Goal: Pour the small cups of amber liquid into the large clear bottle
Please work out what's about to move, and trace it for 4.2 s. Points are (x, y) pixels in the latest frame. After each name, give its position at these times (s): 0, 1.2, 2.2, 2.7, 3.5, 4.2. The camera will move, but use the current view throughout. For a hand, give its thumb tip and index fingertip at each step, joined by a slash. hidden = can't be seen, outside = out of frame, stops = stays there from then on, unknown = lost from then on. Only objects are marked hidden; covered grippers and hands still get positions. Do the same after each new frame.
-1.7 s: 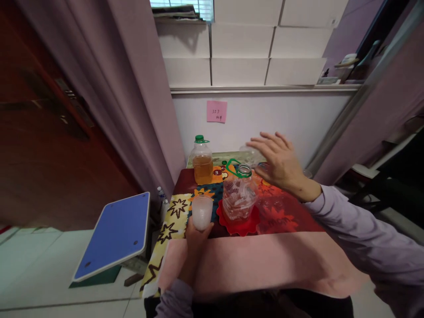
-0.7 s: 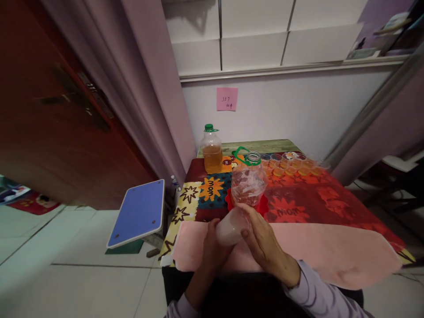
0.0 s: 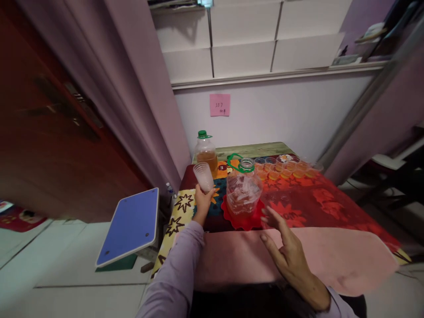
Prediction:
small clear plastic cup: hidden (259, 170) (267, 188) (281, 208) stops
small clear plastic cup: hidden hidden hidden hidden (268, 179) (301, 200)
left hand: (215, 188)/(205, 186) (212, 208)/(202, 200) (213, 207)/(204, 200) stops
right hand: (263, 233)/(267, 208) (258, 167)/(259, 168) (271, 189)/(268, 190) (281, 209)/(280, 199) (272, 179)/(270, 182) (296, 191)/(293, 188)

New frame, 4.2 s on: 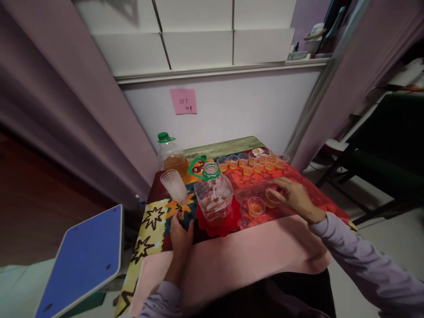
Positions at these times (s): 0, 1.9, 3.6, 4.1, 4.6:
stack of empty clear plastic cups: (174, 185) (174, 185) (174, 185) (148, 219) (145, 224)
left hand: (190, 219)/(180, 211) (191, 219)/(181, 210) (190, 219)/(181, 213) (155, 222)/(138, 219) (147, 231)/(141, 220)
right hand: (268, 188)/(265, 185) (252, 192)/(249, 190) (209, 161)/(212, 161) (266, 184)/(262, 181) (257, 231)/(253, 221)

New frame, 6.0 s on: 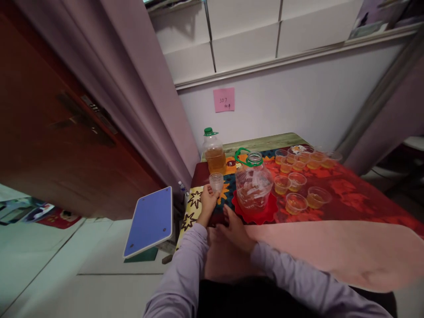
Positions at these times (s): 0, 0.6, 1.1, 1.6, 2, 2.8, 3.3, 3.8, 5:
small clear plastic cup: (295, 204) (295, 204) (295, 204) (295, 204) (295, 204) (295, 204) (295, 200) (301, 191) (271, 141)
small clear plastic cup: (317, 198) (317, 198) (321, 192) (313, 191) (315, 190) (336, 189) (333, 193) stops
left hand: (218, 192)/(214, 186) (221, 196)/(209, 185) (221, 198)/(211, 188) stops
right hand: (218, 226)/(220, 203) (320, 198)/(334, 187) (311, 195)/(318, 184) (315, 198)/(312, 179) (318, 194)/(310, 180) (326, 189)/(336, 183) (290, 207)/(304, 193) (292, 196)/(299, 184) (267, 151)/(263, 134)

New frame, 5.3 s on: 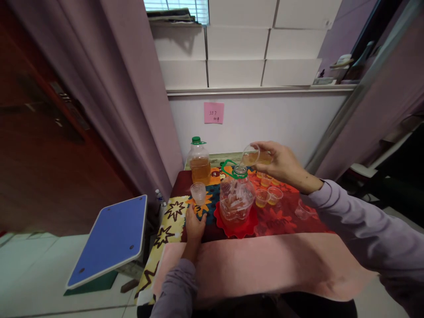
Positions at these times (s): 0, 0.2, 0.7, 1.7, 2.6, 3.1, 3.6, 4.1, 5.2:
small clear plastic cup: (256, 156) (255, 156) (254, 154) (318, 163) (308, 204) (305, 207) stops
small clear plastic cup: (274, 195) (274, 195) (274, 195) (274, 195) (274, 195) (275, 195) (275, 189) (273, 184) (275, 216)
right hand: (253, 165)/(249, 147) (255, 163)/(248, 145) (257, 160)/(245, 143) (300, 167)/(316, 148) (303, 202)/(311, 191) (268, 197)/(274, 190) (273, 193)/(273, 181) (279, 188)/(269, 178) (267, 223)/(277, 207)

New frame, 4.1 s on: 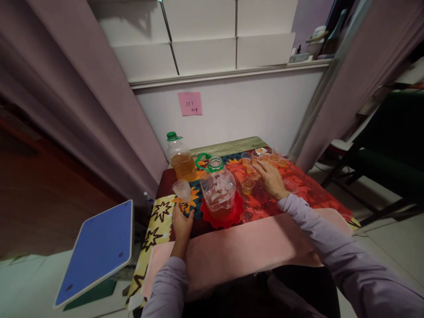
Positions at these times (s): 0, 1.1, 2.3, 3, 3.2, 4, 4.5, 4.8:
small clear plastic cup: (247, 186) (247, 186) (249, 185) (235, 147) (229, 147) (228, 148) stops
small clear plastic cup: (255, 172) (258, 203) stops
right hand: (261, 175)/(252, 166) (252, 210)/(262, 193) (246, 189)/(246, 180) (230, 152)/(230, 138) (225, 156)/(224, 138) (226, 159)/(219, 139) (228, 157)/(216, 138) (229, 156)/(213, 138)

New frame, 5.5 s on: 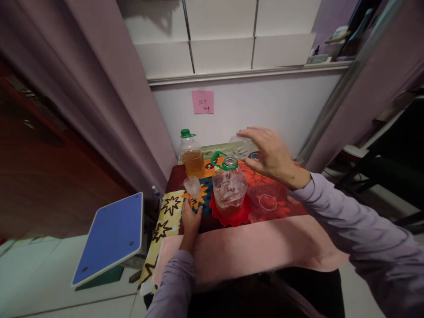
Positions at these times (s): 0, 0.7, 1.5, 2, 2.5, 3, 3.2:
small clear plastic cup: (297, 193) (297, 193) (295, 194) (229, 250) (185, 170) hidden hidden
small clear plastic cup: (296, 196) (296, 196) (294, 195) (229, 251) (186, 172) hidden hidden
small clear plastic cup: (242, 148) (265, 202) (297, 191) (229, 246) (183, 166) hidden hidden
small clear plastic cup: (267, 205) (265, 205) (297, 193) (229, 248) (184, 168) hidden hidden
left hand: (199, 206)/(190, 197) (199, 204)/(190, 196) (195, 202)/(183, 195) (239, 264)/(223, 232) (192, 166)/(180, 162) (201, 191)/(187, 181) (201, 199)/(190, 190)
right hand: (244, 157)/(238, 137) (262, 209)/(265, 192) (286, 200)/(298, 183) (231, 263)/(229, 233) (255, 243)/(253, 231) (250, 247)/(248, 237) (256, 235)/(252, 232)

